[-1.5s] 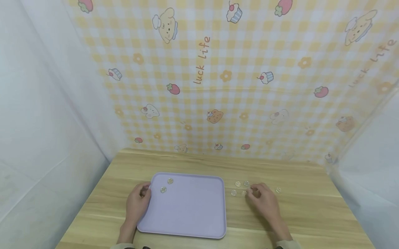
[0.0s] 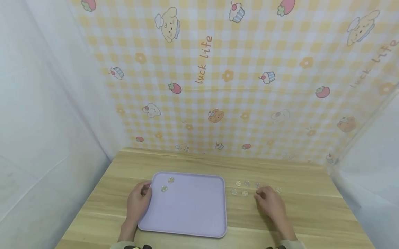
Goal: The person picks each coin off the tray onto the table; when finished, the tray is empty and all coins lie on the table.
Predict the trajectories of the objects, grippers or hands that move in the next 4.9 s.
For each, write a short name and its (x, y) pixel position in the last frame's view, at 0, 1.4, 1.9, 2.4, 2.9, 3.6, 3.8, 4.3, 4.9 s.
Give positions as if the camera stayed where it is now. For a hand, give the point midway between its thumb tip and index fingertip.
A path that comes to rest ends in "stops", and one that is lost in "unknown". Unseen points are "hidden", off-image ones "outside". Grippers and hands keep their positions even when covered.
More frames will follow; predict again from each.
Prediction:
right hand: (255, 197) (231, 185) (219, 183) (203, 182) (189, 184) (172, 188) (170, 189) (164, 190) (163, 190)

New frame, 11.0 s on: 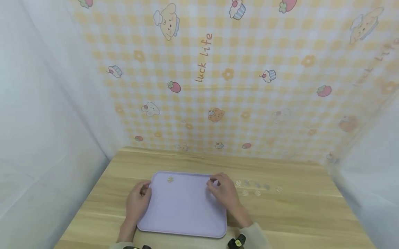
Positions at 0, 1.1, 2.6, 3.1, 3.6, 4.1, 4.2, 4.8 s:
silver coin: (209, 183) (247, 185) (268, 195) (268, 196) hidden hidden hidden (268, 197)
right hand: (208, 183) (245, 187) (267, 198) (266, 198) (266, 192) (249, 189) (244, 189) (221, 187)

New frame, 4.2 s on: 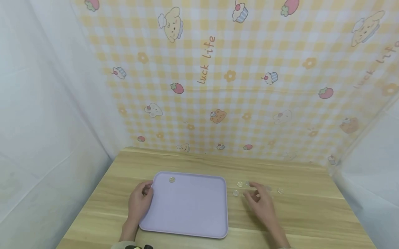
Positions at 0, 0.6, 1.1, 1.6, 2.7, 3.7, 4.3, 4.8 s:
right hand: (245, 190) (223, 187) (203, 183) (188, 179) (170, 180) (169, 182) (169, 183) (170, 186)

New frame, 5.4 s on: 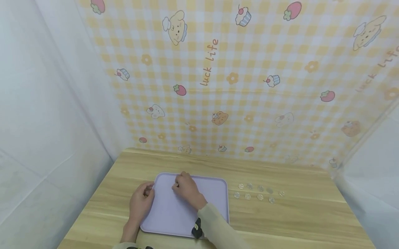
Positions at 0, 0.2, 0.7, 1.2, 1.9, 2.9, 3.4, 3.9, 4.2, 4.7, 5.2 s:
gold coin: (175, 184) (176, 185) (178, 182) (184, 180) (200, 181) (230, 186) (245, 189) (260, 193) (269, 194) (280, 200) (281, 202)
right hand: (173, 188) (173, 188) (176, 182) (180, 180) (198, 181) (228, 189) (243, 192) (257, 194) (268, 196) (279, 201) (281, 204)

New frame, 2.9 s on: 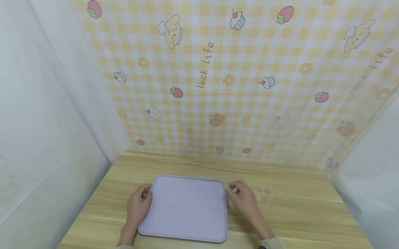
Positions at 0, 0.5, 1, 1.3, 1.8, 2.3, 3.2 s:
gold coin: (228, 187) (242, 189) (257, 193) (267, 195) (277, 200) (278, 202) hidden
right hand: (225, 190) (241, 193) (255, 195) (265, 197) (276, 202) (278, 204) unknown

